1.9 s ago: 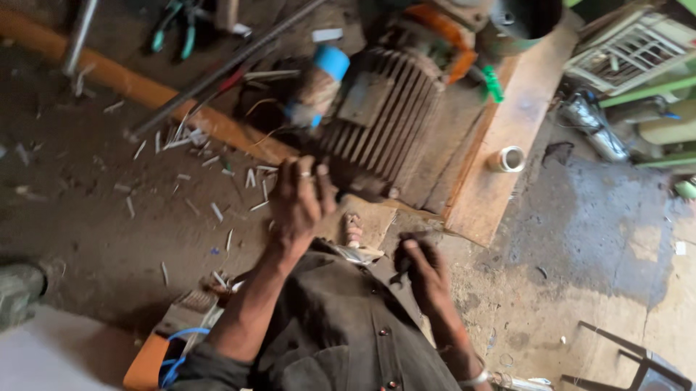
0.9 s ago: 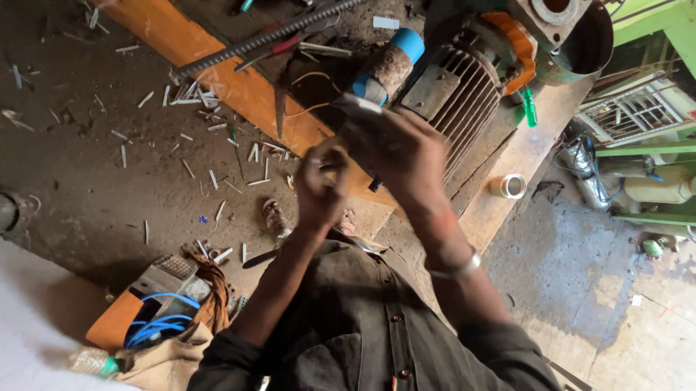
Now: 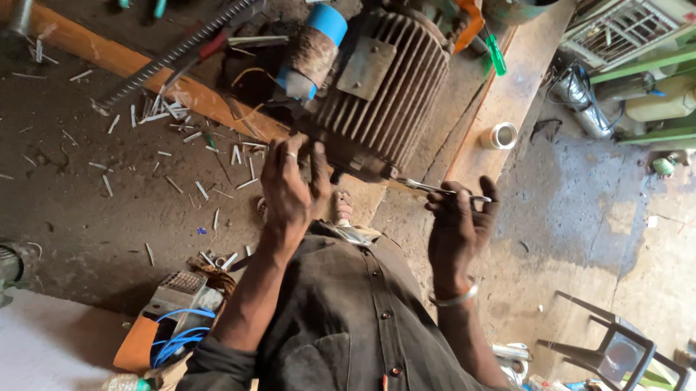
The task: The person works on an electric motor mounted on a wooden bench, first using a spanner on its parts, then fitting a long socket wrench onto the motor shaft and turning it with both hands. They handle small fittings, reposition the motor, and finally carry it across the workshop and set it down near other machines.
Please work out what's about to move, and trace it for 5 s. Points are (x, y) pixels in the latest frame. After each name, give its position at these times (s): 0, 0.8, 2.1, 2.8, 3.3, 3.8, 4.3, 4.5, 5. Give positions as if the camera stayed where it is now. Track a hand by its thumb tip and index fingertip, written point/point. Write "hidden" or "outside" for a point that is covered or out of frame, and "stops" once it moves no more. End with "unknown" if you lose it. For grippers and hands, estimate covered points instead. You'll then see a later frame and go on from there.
small steel open-ended spanner: (444, 191) (415, 193) (406, 213) (383, 204) (378, 196) (397, 202) (404, 200) (402, 201) (408, 198)
left hand: (316, 145)/(306, 141) (297, 139)/(294, 147) (295, 156)/(286, 155) (282, 159)/(273, 152) (283, 149)/(270, 147) (291, 154)/(283, 146) (367, 196)/(375, 185) stops
right hand: (464, 197)/(482, 179) (411, 195)/(426, 190) (394, 212)/(408, 209) (373, 201)/(378, 196) (367, 196)/(376, 191) (383, 202)/(388, 195) (395, 201)/(405, 195) (397, 199)/(405, 196) (511, 248)/(482, 212)

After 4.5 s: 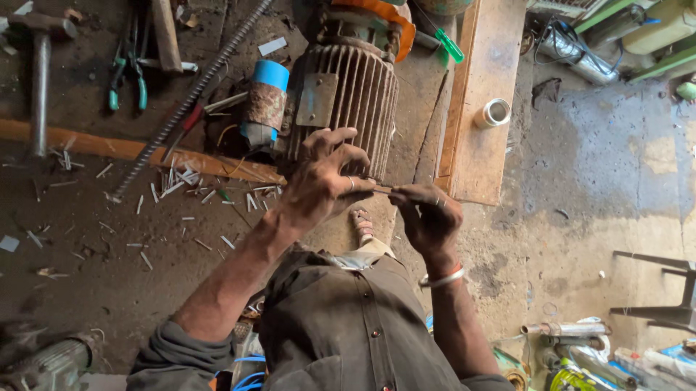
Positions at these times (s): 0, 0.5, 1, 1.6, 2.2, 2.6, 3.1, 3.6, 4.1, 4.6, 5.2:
small steel open-ended spanner: (400, 194) (407, 191) (405, 195) (398, 191) (392, 193) hidden hidden hidden (414, 159) (421, 163) (416, 168)
ribbed electric pump motor with blue capacitor: (346, 92) (346, 92) (346, 92) (346, 92) (346, 92) (351, 77) (360, 63) (364, 77) stops
left hand: (369, 200)/(370, 189) (364, 200)/(372, 189) (357, 201)/(371, 194) (360, 200)/(368, 191) (355, 192)/(369, 188) (365, 199)/(362, 175) (385, 200)/(387, 184) (406, 164)/(405, 145) (401, 169)/(402, 146) (400, 169)/(402, 153) (394, 172)/(399, 154)
right hand: (395, 194)/(401, 188) (530, 210)/(486, 183) (581, 225)/(545, 171) (578, 217)/(524, 155) (657, 321)/(622, 276) (382, 190)/(373, 201) (413, 181)/(402, 186) (509, 140)/(472, 159) (487, 113)/(467, 138) (505, 136)/(469, 159) (500, 141)/(464, 162)

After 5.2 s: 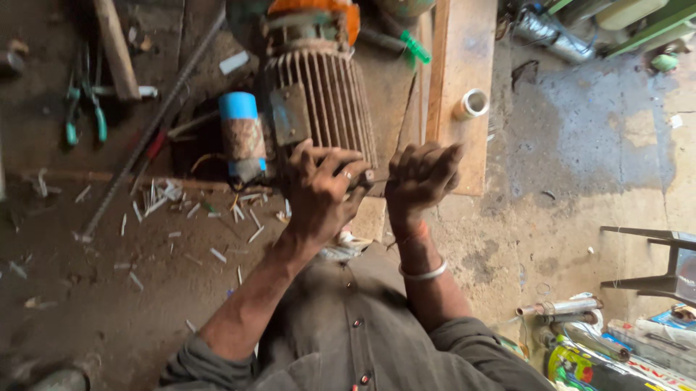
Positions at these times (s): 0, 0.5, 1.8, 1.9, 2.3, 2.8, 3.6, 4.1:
small steel open-ended spanner: (383, 180) hidden (386, 178) (386, 177) (389, 175) (379, 175) (378, 197) (367, 214)
left hand: (362, 185)/(364, 168) (366, 181)/(372, 168) (363, 188)/(368, 180) (358, 189)/(366, 179) (360, 198)/(364, 182) (360, 182)/(365, 176) (367, 203)/(372, 167) (356, 205)/(374, 166)
right hand: (461, 150)/(430, 171) (433, 132)/(408, 159) (528, 169)/(445, 120) (525, 170)/(436, 123) (490, 176)/(406, 129) (501, 167)/(419, 128) (455, 219)/(413, 231) (389, 222)/(375, 222)

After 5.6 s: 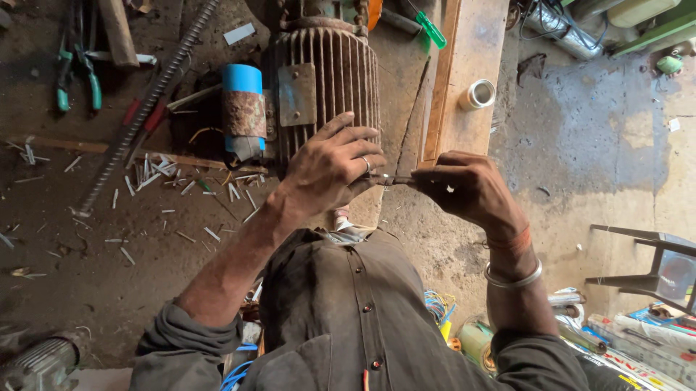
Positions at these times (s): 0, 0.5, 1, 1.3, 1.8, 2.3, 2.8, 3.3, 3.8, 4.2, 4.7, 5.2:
small steel open-ended spanner: (408, 181) (405, 181) (394, 186) (394, 178) (383, 165) (405, 171) (404, 179) (401, 178) (350, 201) (356, 206) (364, 213) (452, 126)
left hand: (373, 180)/(381, 160) (371, 181)/(381, 167) (364, 183)/(377, 167) (364, 181)/(375, 167) (357, 169)/(383, 163) (361, 178)/(370, 171) (360, 184)/(370, 175) (364, 189)/(371, 176) (362, 177)/(367, 176) (367, 171)/(372, 157) (363, 161)/(372, 132) (338, 198)/(326, 196)
right hand: (416, 188)/(413, 178) (405, 185)/(411, 176) (392, 189)/(399, 183) (387, 183)/(399, 176) (381, 175)/(397, 160) (513, 157)/(482, 134) (506, 180)/(473, 142) (514, 177)/(477, 140) (465, 200)/(365, 123) (383, 170)/(359, 158) (425, 128)/(390, 151) (599, 102)/(531, 103)

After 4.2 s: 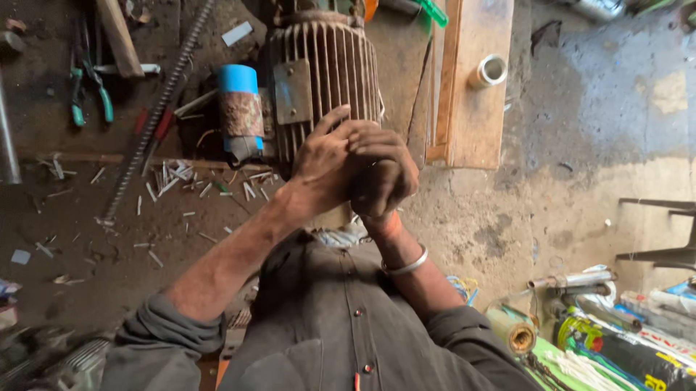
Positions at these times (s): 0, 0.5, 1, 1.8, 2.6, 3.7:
small steel open-ended spanner: (363, 199) (371, 205) (457, 111) hidden hidden hidden
left hand: (372, 164)/(376, 149) (367, 154)/(373, 124) (345, 192)/(332, 192) (238, 288)/(229, 289) (9, 367)/(4, 372) outside
right hand: (384, 163)/(360, 152) (427, 116)/(394, 142) (613, 73)/(538, 80) (429, 85)/(415, 94) outside outside

